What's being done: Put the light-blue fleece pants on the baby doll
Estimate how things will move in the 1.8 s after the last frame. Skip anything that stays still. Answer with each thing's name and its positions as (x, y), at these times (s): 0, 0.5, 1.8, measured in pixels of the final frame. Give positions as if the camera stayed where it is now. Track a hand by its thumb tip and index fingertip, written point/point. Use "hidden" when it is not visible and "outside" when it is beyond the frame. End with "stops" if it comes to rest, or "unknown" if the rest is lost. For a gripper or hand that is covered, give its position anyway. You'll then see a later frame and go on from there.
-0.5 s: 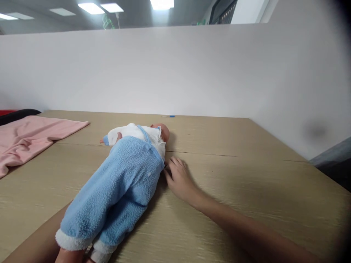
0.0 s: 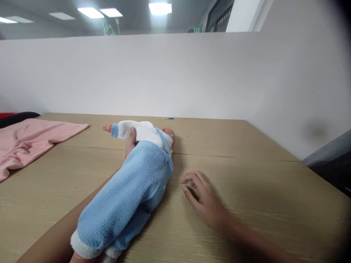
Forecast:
baby doll in light-blue fleece outfit: hidden (159, 179) (184, 201)
right hand: (186, 186)/(184, 186) (212, 192)/(211, 193) (211, 180)/(207, 166)

